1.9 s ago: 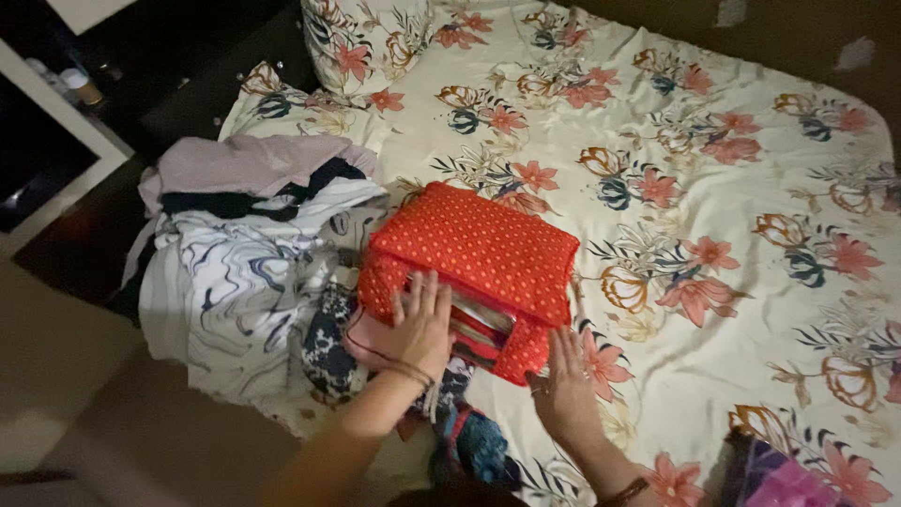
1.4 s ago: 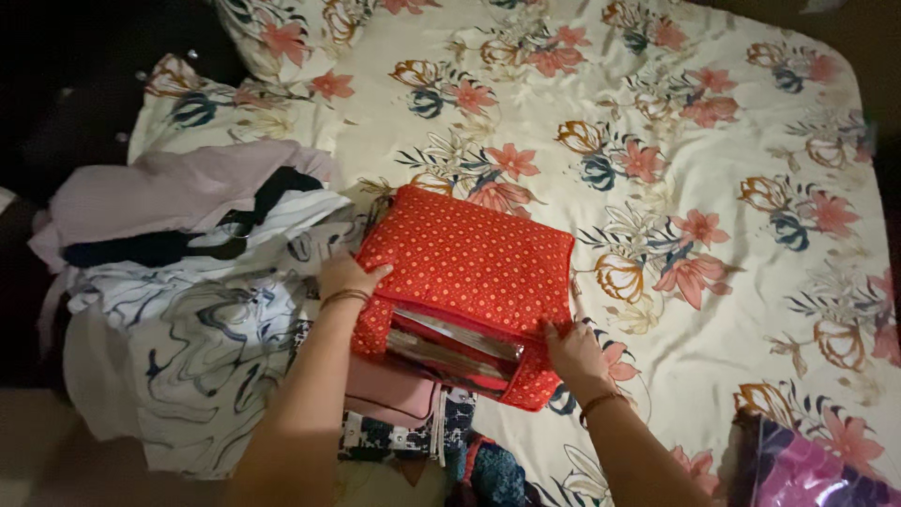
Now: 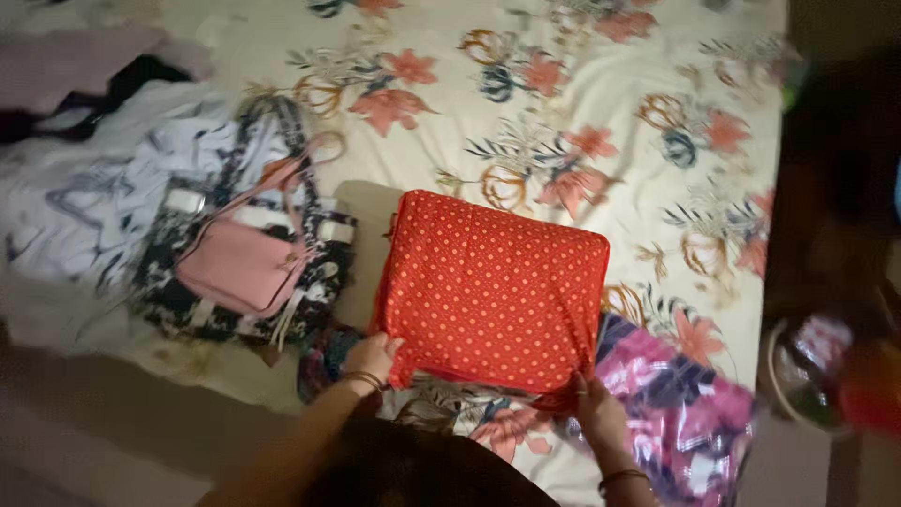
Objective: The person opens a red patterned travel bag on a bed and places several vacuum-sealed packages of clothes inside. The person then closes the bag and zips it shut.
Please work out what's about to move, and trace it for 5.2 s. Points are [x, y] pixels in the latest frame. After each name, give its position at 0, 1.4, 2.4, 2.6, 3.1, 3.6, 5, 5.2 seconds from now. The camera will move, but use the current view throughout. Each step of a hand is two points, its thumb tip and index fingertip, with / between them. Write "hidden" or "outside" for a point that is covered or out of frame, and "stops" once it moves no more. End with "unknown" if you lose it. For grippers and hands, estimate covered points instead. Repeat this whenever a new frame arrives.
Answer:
red patterned storage bag: [493, 300] [516, 364] [543, 358] [552, 354] [528, 354] [521, 353] [533, 368] [530, 369]
left hand: [401, 339]/[382, 353] [652, 348]/[675, 345] [660, 393]/[668, 369] [637, 455]/[645, 430] outside/[565, 500] [591, 506]/[574, 492] [395, 378]/[386, 378] [377, 374]/[374, 373]
right hand: [579, 377]/[584, 379] [649, 363]/[652, 353] [641, 465]/[642, 462] outside outside outside [436, 434]/[444, 416] [414, 403]/[419, 381]

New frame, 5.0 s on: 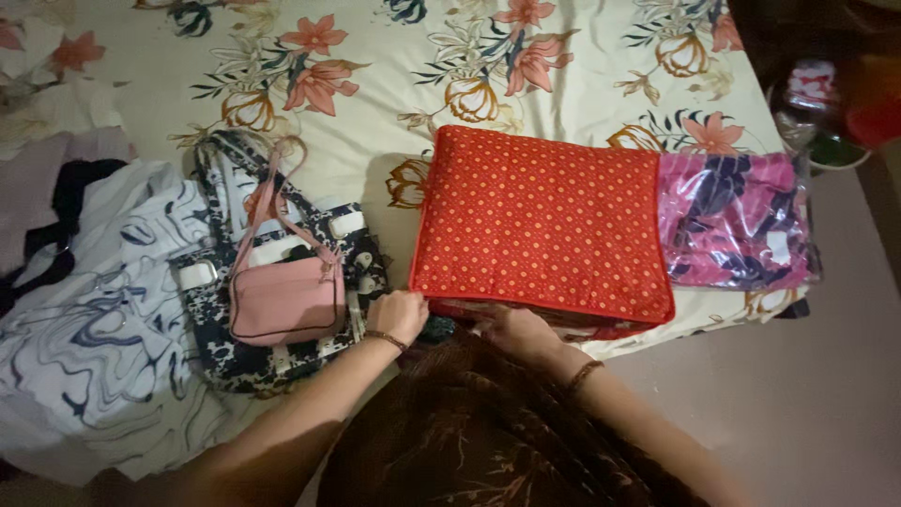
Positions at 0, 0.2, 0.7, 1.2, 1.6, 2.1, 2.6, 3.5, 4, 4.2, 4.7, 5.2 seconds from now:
red patterned storage bag: [543, 230] [541, 229] [541, 228] [542, 227] [534, 225] [531, 216] [541, 197] [515, 201] stops
dark clothes package with white zipper: hidden hidden hidden hidden hidden hidden [491, 228] [507, 237] [511, 231] [548, 218] [781, 190] [714, 207]
black clothes package with beige trim: hidden hidden hidden hidden hidden hidden hidden hidden hidden [482, 161] [482, 161] [551, 217]
left hand: [426, 305]/[419, 309] [408, 309]/[405, 310] [395, 300]/[393, 300] [396, 296]/[397, 294] [417, 214]/[414, 215] [441, 152]/[452, 138] [456, 78]/[448, 84] [459, 228]/[421, 192] [477, 209]/[451, 190] [568, 193]/[547, 159] [841, 95]/[866, 45] [466, 225]/[445, 191]
right hand: [487, 329]/[486, 313] [454, 313]/[449, 292] [435, 305]/[427, 292] [428, 304]/[429, 295] [419, 298]/[417, 286] [446, 262]/[440, 246] [498, 273]/[483, 253] [569, 256]/[620, 244] [576, 252]/[611, 250] [610, 262]/[615, 262] [737, 274]/[740, 283] [594, 268]/[615, 256]

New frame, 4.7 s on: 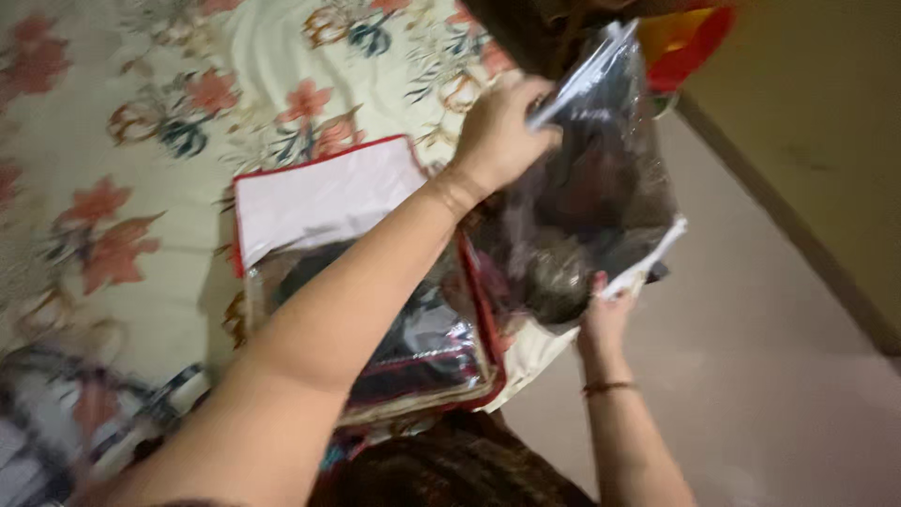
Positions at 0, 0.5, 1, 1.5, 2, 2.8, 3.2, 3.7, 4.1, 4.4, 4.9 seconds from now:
dark clothes package with white zipper: [591, 190] [557, 215] [557, 215] [557, 215] hidden hidden hidden hidden hidden hidden hidden
black clothes package with beige trim: [380, 324] [375, 319] [374, 324] [374, 334] [547, 213] stops
purple dotted clothes package: hidden hidden hidden hidden [386, 343] [383, 325] [399, 316] [513, 228] [521, 222] [517, 213] [519, 215]
mauve embroidered clothes package with white trim: hidden hidden hidden hidden hidden hidden [334, 356] [334, 356] [334, 356] [381, 329] [312, 339]
left hand: [559, 126]/[554, 81] [332, 330]/[296, 306] [323, 359]/[268, 354] [307, 348]/[294, 349] [424, 178]/[419, 154] [338, 381]/[294, 381] [358, 306]/[353, 291] [456, 151]/[427, 146] [420, 229]/[406, 223] [358, 383]/[324, 375] [352, 308]/[356, 305]
right hand: [600, 270]/[611, 272] [470, 320]/[488, 297] [454, 324]/[488, 311] [455, 329]/[467, 298] [633, 240]/[639, 224] [474, 329]/[505, 314] [501, 287]/[527, 283] [628, 214]/[621, 223] [593, 245]/[611, 248] [534, 296]/[565, 260] [379, 339]/[371, 310]

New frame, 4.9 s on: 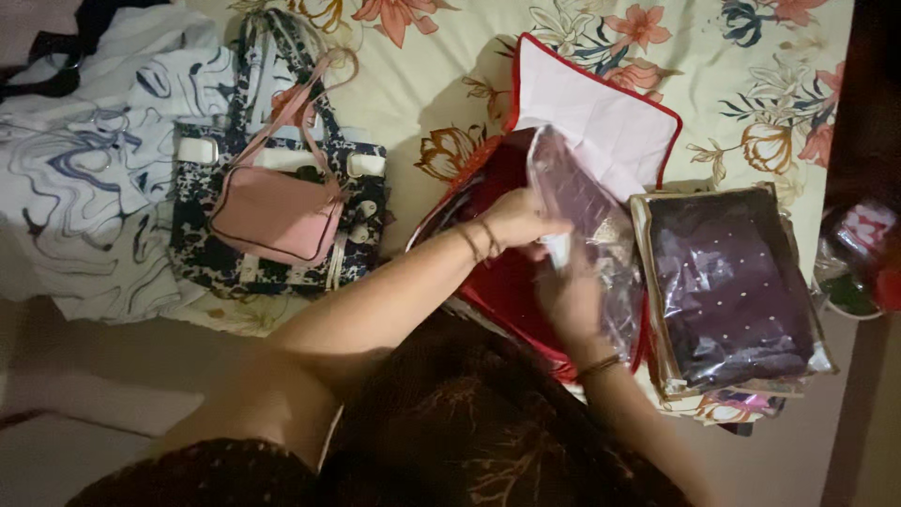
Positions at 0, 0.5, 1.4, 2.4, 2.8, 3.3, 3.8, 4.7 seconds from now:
red patterned storage bag: [549, 225] [549, 225] [549, 225] [549, 225] [549, 225] [549, 225] [549, 243] [546, 225]
mauve embroidered clothes package with white trim: [591, 239] [608, 226] [591, 215] [570, 200] [563, 243] [592, 266] [588, 267] [624, 247]
red clothes package: [500, 282] [522, 251] [523, 248] [538, 228] [482, 201] [490, 197] hidden hidden
left hand: [560, 227]/[555, 226] [449, 256]/[441, 245] [449, 256]/[428, 230] [553, 260]/[545, 253] [468, 238]/[449, 223] [511, 277]/[505, 227] [495, 176]/[482, 170] [566, 216]/[559, 174]
right hand: [551, 268]/[562, 241] [634, 240]/[638, 211] [624, 254]/[626, 237] [589, 259]/[607, 230] [516, 310]/[524, 270] [542, 351]/[582, 298] [529, 345]/[556, 281] [539, 315]/[578, 262]

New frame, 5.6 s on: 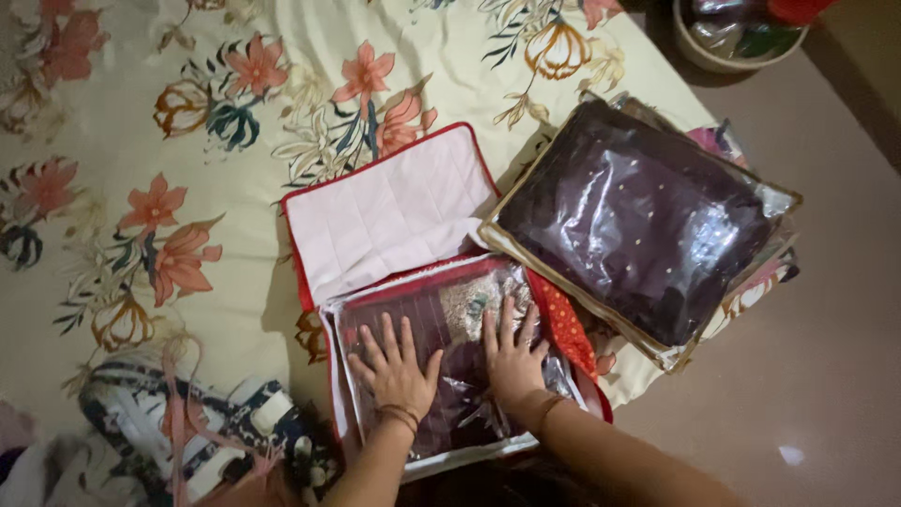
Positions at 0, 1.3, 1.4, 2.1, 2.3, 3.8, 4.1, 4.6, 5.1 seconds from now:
red patterned storage bag: [429, 317] [429, 317] [429, 317] [429, 317] [429, 317] [429, 317] [447, 316] [447, 314] [433, 285]
purple dotted clothes package: [636, 225] [657, 227] [650, 227] [661, 242] [652, 258] [451, 393] [457, 381] [457, 381] [457, 351]
mauve embroidered clothes package with white trim: [448, 359] [532, 390] [532, 390] [532, 390] [532, 390] hidden hidden hidden hidden
left hand: [436, 349]/[400, 315] [551, 270]/[539, 224] [547, 246]/[531, 204] [556, 248]/[520, 199] [563, 262]/[538, 231] [411, 458]/[360, 429] [392, 500]/[346, 441] [384, 477]/[384, 449] [516, 361]/[506, 287]
right hand: [495, 356]/[487, 308] [657, 298]/[717, 295] [660, 298]/[705, 300] [691, 293]/[709, 290] [704, 293]/[718, 281] [572, 389]/[568, 363] [611, 415]/[598, 390] [611, 437]/[599, 408] [581, 340]/[579, 319]

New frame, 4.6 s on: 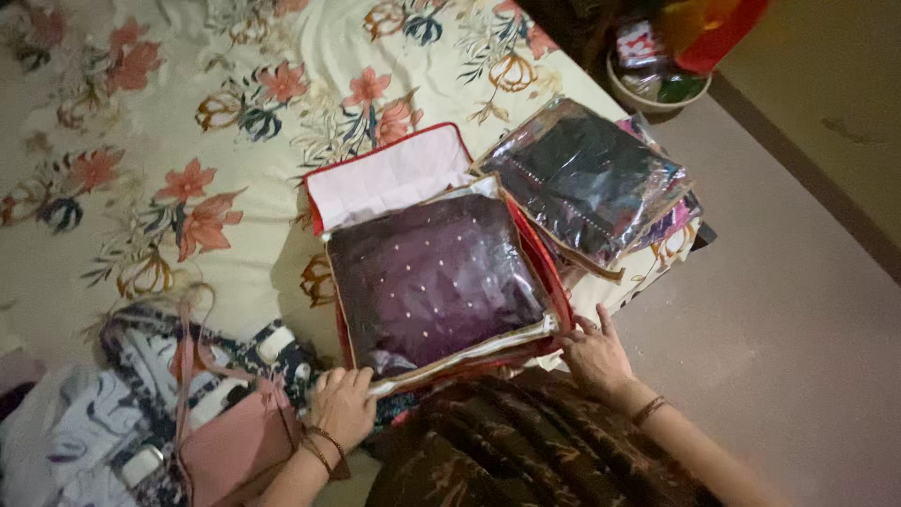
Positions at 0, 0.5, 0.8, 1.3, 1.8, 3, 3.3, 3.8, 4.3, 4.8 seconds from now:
red patterned storage bag: [429, 275] [417, 253] [417, 253] [417, 253] [417, 253] [417, 253] [417, 253] [424, 270] [422, 258] [421, 256]
black clothes package with beige trim: [584, 183] [584, 183] [584, 183] [599, 198] [610, 188] [436, 287] [434, 295] [442, 299] [436, 284] [434, 290]
purple dotted clothes package: [436, 286] [434, 280] [430, 260] [430, 260] [430, 260] hidden hidden hidden hidden hidden
left hand: [370, 398]/[370, 374] [485, 298]/[477, 239] [479, 262]/[466, 246] [515, 178]/[500, 154] [534, 150]/[533, 139] [372, 358]/[329, 331] [383, 374]/[338, 349] [420, 322]/[376, 289] [514, 271]/[505, 220] [506, 268]/[499, 219]
right hand: [565, 355]/[556, 336] [539, 280]/[538, 266] [588, 243]/[600, 213] [631, 244]/[658, 210] [634, 242]/[658, 221] [522, 277]/[519, 236] [519, 277]/[515, 234] [512, 241]/[525, 224] [543, 178]/[519, 195] [522, 188]/[500, 196]

